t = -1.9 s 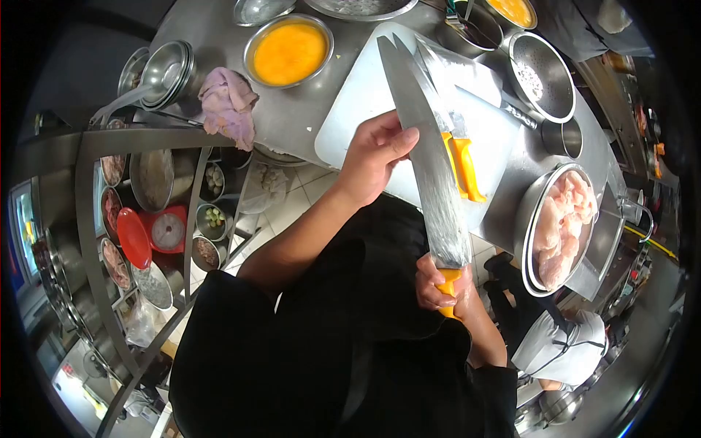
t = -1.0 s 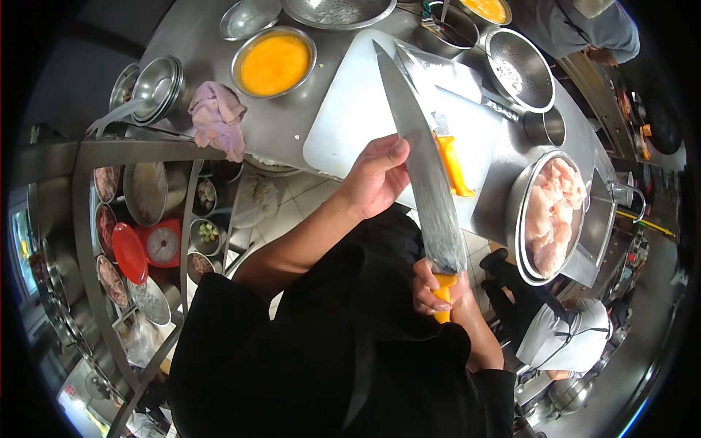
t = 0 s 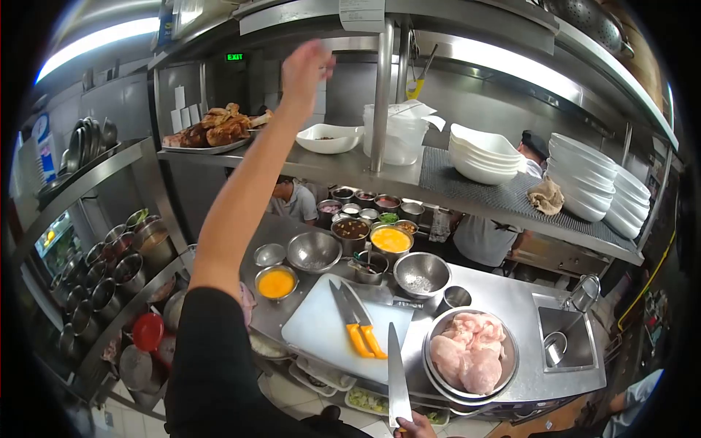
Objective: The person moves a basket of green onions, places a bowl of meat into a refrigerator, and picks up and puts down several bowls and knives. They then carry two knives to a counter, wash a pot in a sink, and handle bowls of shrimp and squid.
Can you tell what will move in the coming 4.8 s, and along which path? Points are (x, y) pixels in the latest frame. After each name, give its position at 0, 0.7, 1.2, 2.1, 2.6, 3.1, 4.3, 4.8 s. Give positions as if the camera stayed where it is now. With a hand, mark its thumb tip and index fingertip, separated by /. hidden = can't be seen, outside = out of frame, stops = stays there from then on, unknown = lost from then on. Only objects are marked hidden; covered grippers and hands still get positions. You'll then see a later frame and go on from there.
large wide knife with yellow handle: (399, 389) (395, 382) (318, 328) (361, 329) (371, 314) (375, 318) stops
pointed knife with yellow handle: (347, 314) (347, 314) (347, 314) (347, 314) (347, 314) (342, 307) (335, 321) (346, 332)
white paper ticket: hidden (329, 283) (308, 326) (303, 306) (291, 310) (301, 301) (318, 291) (305, 293)
left hand: (327, 46)/(324, 42) (308, 270)/(309, 267) (301, 331)/(303, 331) (305, 296)/(307, 295) (292, 302)/(293, 300) (299, 294)/(299, 291) (314, 284)/(316, 282) (304, 283)/(304, 278)
right hand: (401, 422)/(394, 420) (392, 421)/(393, 408) (335, 366)/(332, 352) (368, 368)/(372, 358) (385, 334)/(388, 324) (351, 333)/(349, 316) (342, 333)/(344, 329) (354, 349)/(358, 342)

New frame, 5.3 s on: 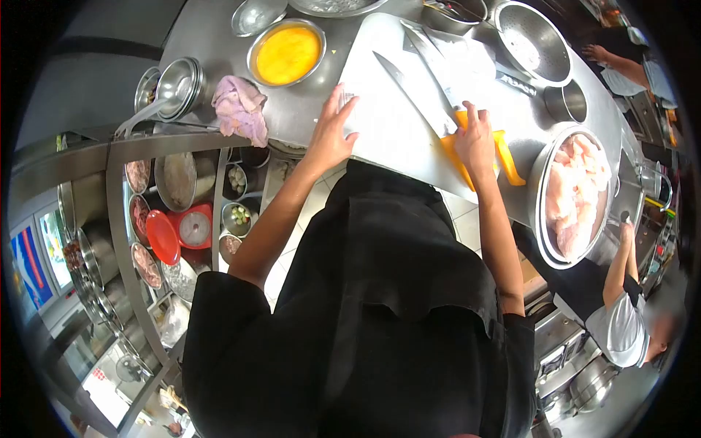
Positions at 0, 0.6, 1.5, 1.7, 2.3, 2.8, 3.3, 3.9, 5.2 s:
large wide knife with yellow handle: (451, 71) (451, 71) (451, 71) (451, 71) (451, 71) (475, 104) (473, 143) (428, 126) (207, 360)
pointed knife with yellow handle: (430, 118) (430, 118) (430, 118) (430, 118) (430, 118) (430, 118) (430, 118) (416, 111) (207, 349)
curved knife with yellow handle: (449, 93) (476, 105) (430, 149) (442, 155) (465, 113) (469, 112) (469, 112) hidden hidden
white paper ticket: (349, 106) (390, 113) (377, 83) (355, 81) (345, 111) hidden hidden hidden hidden
left hand: (356, 130)/(359, 97) (382, 96)/(385, 90) (370, 68)/(373, 65) (348, 58)/(350, 54) (360, 106)/(355, 101) (407, 152)/(410, 141) (393, 133)/(389, 131) (304, 236)/(304, 237) (214, 382)/(215, 379)
right hand: (463, 128)/(465, 101) (473, 139)/(468, 141) (447, 189)/(453, 180) (463, 200)/(467, 188) (458, 153)/(464, 137) (503, 147)/(508, 129) (493, 196)/(503, 191) (450, 157)/(446, 131) (213, 369)/(213, 363)

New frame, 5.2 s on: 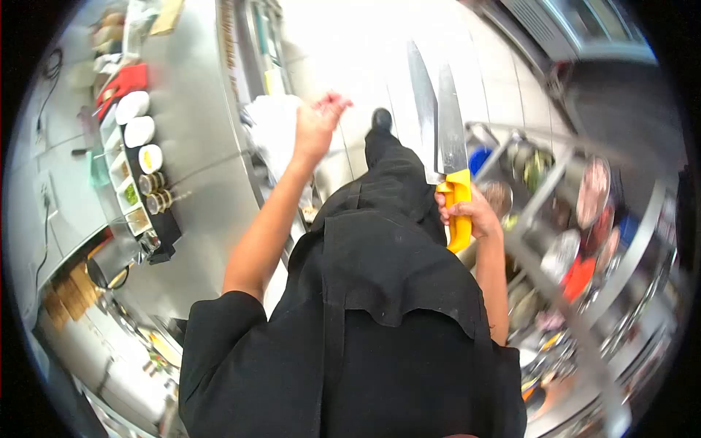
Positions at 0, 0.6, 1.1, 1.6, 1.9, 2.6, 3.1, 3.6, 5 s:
large wide knife with yellow handle: (427, 126) outside hidden hidden hidden hidden hidden hidden hidden
pointed knife with yellow handle: (452, 148) outside hidden hidden hidden hidden hidden hidden hidden
left hand: (346, 96)/(351, 100) outside unknown
right hand: (453, 210)/(444, 182) outside unknown

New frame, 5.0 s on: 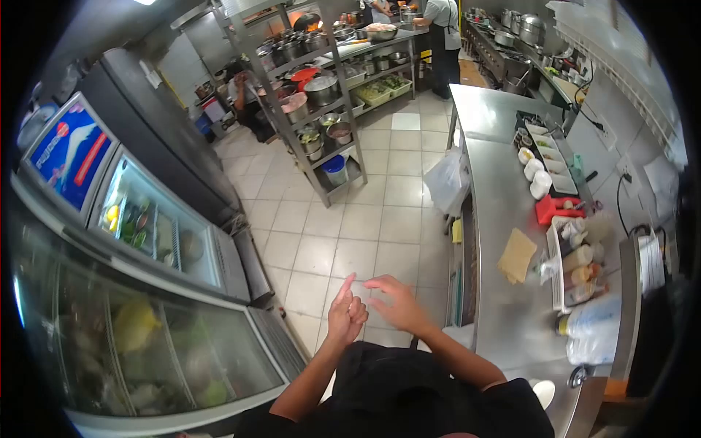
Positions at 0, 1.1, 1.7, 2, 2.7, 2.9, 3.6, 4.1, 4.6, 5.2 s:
white paper ticket: hidden hidden hidden hidden (497, 55) (497, 51) (472, 42) (464, 46) hidden hidden
left hand: (345, 288)/(352, 274) (348, 168)/(348, 173) (399, 65)/(399, 66) (421, 64)/(422, 65) (479, 62)/(480, 64) (491, 48)/(492, 49) (477, 34)/(476, 35) (463, 34)/(461, 35) (449, 26)/(447, 27) (437, 24)/(436, 25)
right hand: (369, 299)/(366, 285) (420, 68)/(426, 75) (461, 84)/(460, 84) (484, 75)/(484, 77) (496, 55)/(496, 54) (496, 50)/(497, 51) (470, 41)/(471, 41) (460, 44)/(460, 45) (444, 31)/(443, 32) (441, 36)/(442, 37)

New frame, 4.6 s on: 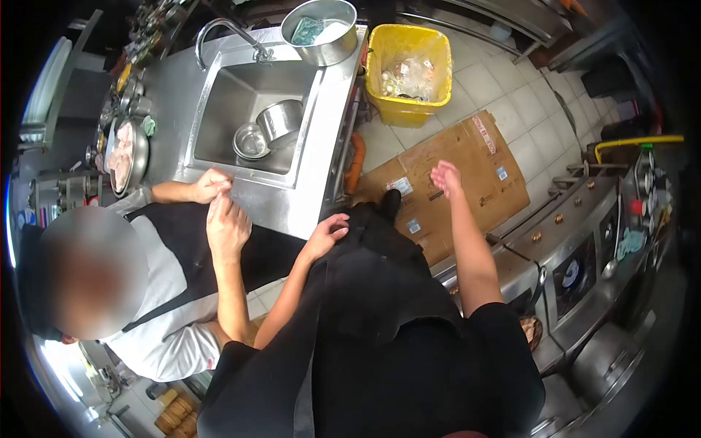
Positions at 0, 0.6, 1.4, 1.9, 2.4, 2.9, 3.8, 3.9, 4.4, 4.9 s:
steel cleaver with dark handle: hidden hidden hidden hidden hidden hidden hidden hidden (100, 142) (115, 130)
left hand: (344, 227)/(346, 215) (379, 150)/(374, 146) (370, 190)/(370, 195) (304, 329)/(308, 327) (224, 337)/(224, 336) (223, 318)/(223, 312) (188, 324)/(190, 322) (186, 328)/(188, 326) (136, 244)/(138, 241) (111, 198)/(112, 194)
right hand: (442, 165)/(439, 160) (468, 141)/(467, 144) (385, 187)/(376, 194) (323, 352)/(317, 353) (271, 342)/(266, 339) (221, 330)/(219, 324) (130, 241)/(130, 238) (119, 228)/(119, 225) (107, 158)/(106, 151) (122, 132)/(126, 128)

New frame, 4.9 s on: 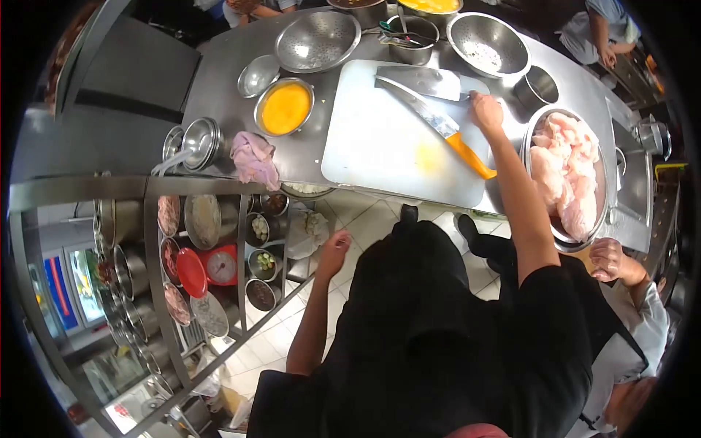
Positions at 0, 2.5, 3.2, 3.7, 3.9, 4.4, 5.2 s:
steel cleaver with dark handle: (436, 83) (411, 108) stops
left hand: (346, 240)/(347, 232) (321, 360)/(328, 351) (304, 321)/(305, 315) (290, 347)/(292, 346) (286, 346)/(289, 345) (282, 340)/(286, 339) (271, 304)/(276, 301)
right hand: (476, 100)/(472, 95) (417, 264)/(410, 267) (424, 272)/(418, 276) (435, 267)/(426, 274) (444, 259)/(431, 270) (386, 365)/(382, 362) (410, 344)/(402, 337)

